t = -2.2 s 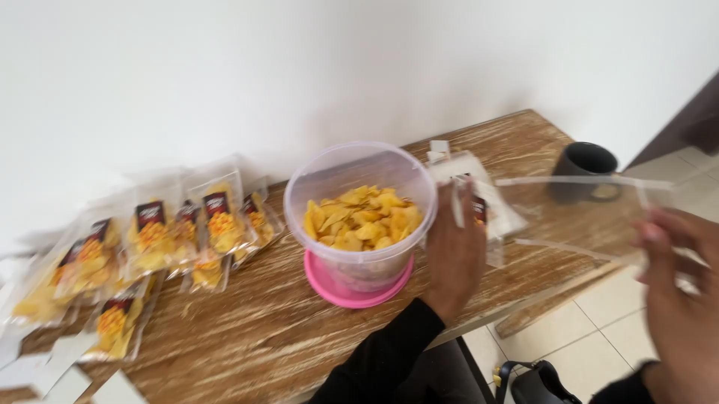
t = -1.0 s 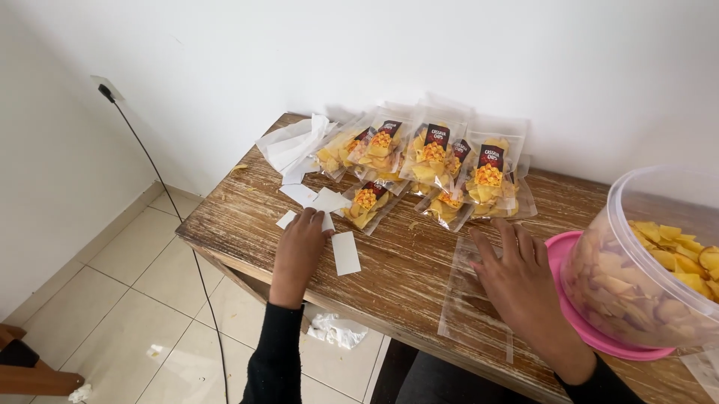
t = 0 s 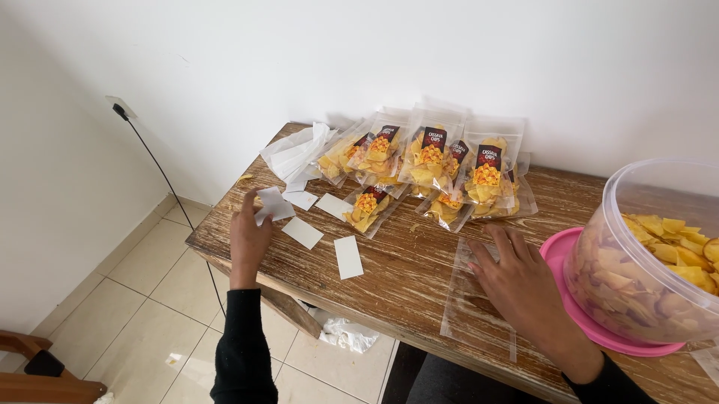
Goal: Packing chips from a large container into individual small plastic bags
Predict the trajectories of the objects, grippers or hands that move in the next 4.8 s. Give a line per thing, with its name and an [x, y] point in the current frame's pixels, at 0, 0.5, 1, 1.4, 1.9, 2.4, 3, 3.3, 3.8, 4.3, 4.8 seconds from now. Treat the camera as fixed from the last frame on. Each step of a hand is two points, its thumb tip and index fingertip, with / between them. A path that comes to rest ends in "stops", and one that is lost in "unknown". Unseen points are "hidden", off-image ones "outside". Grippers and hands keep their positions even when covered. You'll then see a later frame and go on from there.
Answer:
white paper slip: [348, 257] [356, 288] [299, 250] [269, 235] stops
white paper slip: [302, 232] [302, 232] [302, 232] [300, 236] [305, 274] [303, 231] [295, 241] stops
white paper slip: [334, 206] [334, 206] [334, 206] [334, 206] [334, 206] [334, 206] [332, 216] [325, 212] [304, 207] [310, 226] [310, 226]
left hand: [267, 219]/[261, 189] [367, 311]/[363, 287] [295, 258]/[298, 239] [344, 272]/[318, 241] [304, 264]/[301, 249] [303, 211]/[300, 187] [333, 221]/[326, 206] [321, 215]/[318, 209] [295, 209]/[302, 213] [310, 193]/[302, 176] [303, 178]/[288, 175]
right hand: [475, 267]/[475, 240] [478, 267]/[477, 239] [472, 267]/[472, 240] [475, 271]/[476, 244] [473, 272]/[469, 240] [470, 274]/[472, 247] [471, 278]/[472, 254] [472, 279]/[471, 254] [471, 281]/[471, 259] stops

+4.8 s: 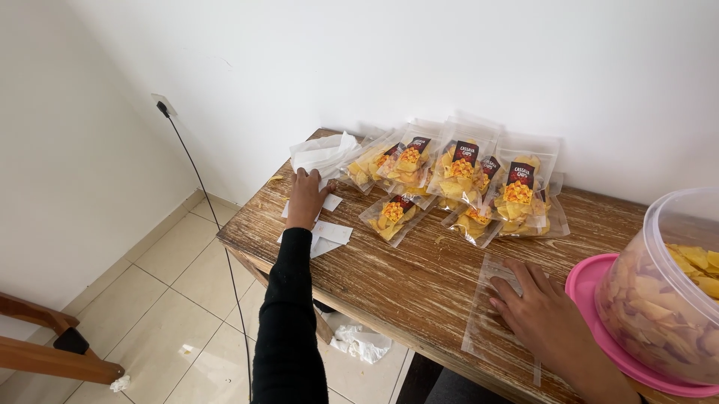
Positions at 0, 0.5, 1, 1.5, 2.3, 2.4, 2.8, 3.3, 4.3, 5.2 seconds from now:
cassava chips label sticker: hidden hidden [311, 168] [390, 246] [490, 263] [487, 268] [519, 310] [527, 324] [543, 334] [547, 339]
white paper slip: hidden hidden hidden [374, 226] [345, 239] [337, 249] stops
left hand: [333, 185]/[318, 181] [325, 181]/[316, 177] [302, 168]/[302, 174] [376, 248]/[376, 243] [372, 245]/[354, 213] [418, 279]/[416, 244] [501, 301]/[516, 286] [537, 316]/[549, 315] [557, 323]/[566, 318] [563, 330]/[570, 323]
right hand: [496, 303]/[497, 283] [495, 305]/[497, 286] [499, 308]/[501, 289] [480, 295]/[476, 270] [504, 270]/[502, 259] [502, 281]/[502, 267] [524, 302]/[518, 273] [545, 313]/[540, 298] [571, 318]/[577, 275] [573, 325]/[590, 280]

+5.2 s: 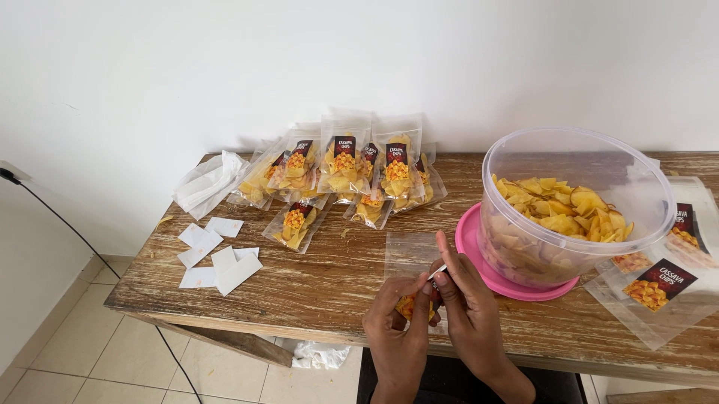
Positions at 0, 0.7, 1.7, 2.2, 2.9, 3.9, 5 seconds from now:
cassava chips label sticker: [419, 300] [438, 293] [460, 289] [461, 288] [453, 273] [413, 281] [413, 284]
white label backing paper: hidden [442, 277] [443, 276] [452, 279] [295, 290] stops
left hand: [428, 287]/[431, 279] [430, 292]/[434, 290] [456, 290]/[459, 287] [455, 302]/[459, 290] [282, 278]/[258, 255] [407, 282]/[390, 267] [400, 326]/[375, 250]
right hand: [438, 279]/[442, 236] [441, 283]/[443, 285] [461, 277]/[454, 280] [463, 282]/[461, 283] [456, 285]/[460, 291] [422, 284]/[428, 265] [433, 262]/[419, 236]

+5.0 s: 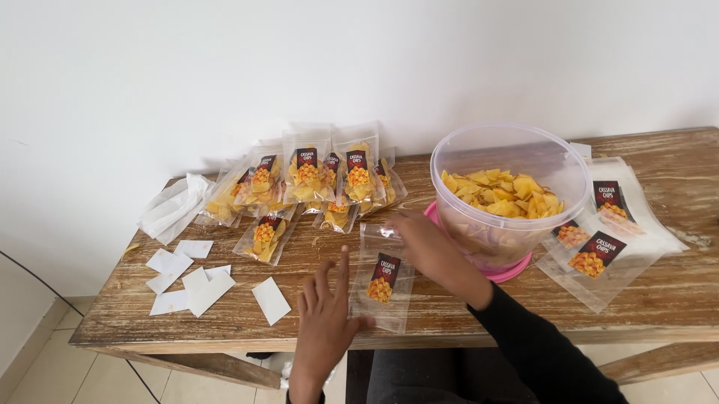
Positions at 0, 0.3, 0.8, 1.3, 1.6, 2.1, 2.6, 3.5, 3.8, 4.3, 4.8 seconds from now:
clear plastic zip bag: [383, 276] [368, 264] [426, 250] [436, 246] [430, 249] [460, 295] [441, 279] [449, 123] [433, 121] [433, 145] [429, 161]
cassava chips label sticker: [383, 277] [374, 261] [425, 242] [435, 237] [424, 239] hidden hidden hidden hidden hidden [399, 155]
handful of yellow chips: hidden hidden hidden hidden hidden hidden hidden hidden hidden [508, 180] [538, 151]
left hand: [375, 319]/[344, 249] [416, 308]/[399, 265] [443, 303]/[440, 288] [457, 308]/[450, 282] [460, 310]/[458, 292] [469, 341]/[461, 361] [465, 319]/[470, 327] [517, 162]/[499, 61] [477, 131]/[456, 83] [505, 162]/[466, 106] [492, 184]/[469, 121]
right hand: [400, 255]/[384, 232] [418, 291]/[412, 269] [454, 325]/[453, 298] [468, 314]/[458, 297] [461, 328]/[457, 300] [513, 329]/[516, 338] [507, 368]/[491, 285] [556, 158]/[524, 77] [532, 184]/[524, 148] [533, 224]/[497, 190] [530, 142]/[520, 140]

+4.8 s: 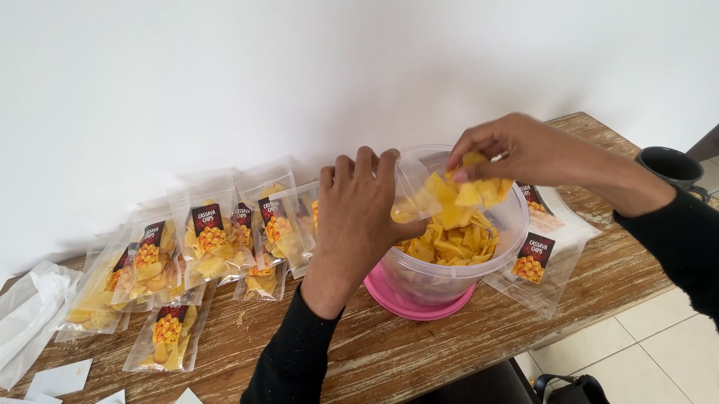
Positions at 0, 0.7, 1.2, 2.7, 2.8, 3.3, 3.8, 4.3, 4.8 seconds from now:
clear plastic zip bag: [354, 213] [350, 211] [352, 207] [376, 218] [379, 219] [346, 203] [362, 213] [355, 214] [349, 220]
cassava chips label sticker: [317, 213] [326, 220] [328, 213] hidden hidden hidden hidden [319, 222] [317, 228]
handful of yellow chips: [470, 186] [446, 163] [450, 150] [429, 227] [432, 233] [382, 236] [341, 239] [307, 241] [305, 247]
handful of yellow chips: hidden hidden hidden hidden hidden hidden [463, 204] [461, 179] [433, 158]
left hand: [429, 226]/[389, 162] [434, 213]/[386, 143] [430, 217]/[397, 143] [444, 244]/[442, 174] [457, 254]/[441, 183] [401, 215]/[362, 150] [419, 233]/[393, 166] [422, 231]/[393, 152] [420, 221]/[381, 149]
right hand: [459, 178]/[447, 174] [440, 160]/[417, 144] [452, 149]/[441, 122] [455, 248]/[402, 237] [451, 267]/[422, 256] [458, 258]/[400, 216] [462, 232]/[446, 207] [464, 169]/[458, 175] [441, 157]/[436, 151]

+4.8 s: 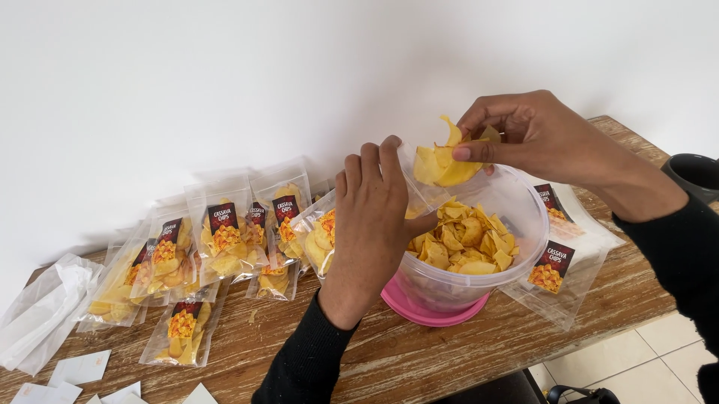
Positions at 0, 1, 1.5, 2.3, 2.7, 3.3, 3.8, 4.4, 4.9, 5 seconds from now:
clear plastic zip bag: [362, 219] [379, 213] [394, 197] [395, 195] [376, 189] [396, 375] [402, 378] [344, 334] [370, 315] [383, 307]
cassava chips label sticker: [330, 226] [345, 221] hidden hidden hidden [401, 392] [405, 399] [347, 367] hidden hidden
handful of yellow chips: [318, 245] [336, 238] hidden hidden hidden hidden hidden hidden hidden hidden
handful of yellow chips: [449, 157] [439, 184] [416, 188] [415, 205] [400, 191] [397, 367] [402, 381] [344, 349] [365, 333] [378, 325]
left hand: [434, 222]/[397, 147] [449, 217]/[420, 149] [464, 202]/[406, 129] [443, 222]/[405, 133] [439, 193]/[357, 142] outside/[258, 366] [430, 385]/[356, 305] [395, 316]/[292, 282] [411, 318]/[327, 265] [425, 316]/[341, 254]
right hand: [458, 156]/[453, 150] [444, 183]/[415, 165] [465, 129]/[440, 92] [450, 193]/[402, 203] [430, 201]/[418, 200] [448, 361]/[426, 376] [455, 385]/[411, 351] [433, 248]/[418, 217] [452, 233]/[449, 230] [459, 223]/[465, 222]

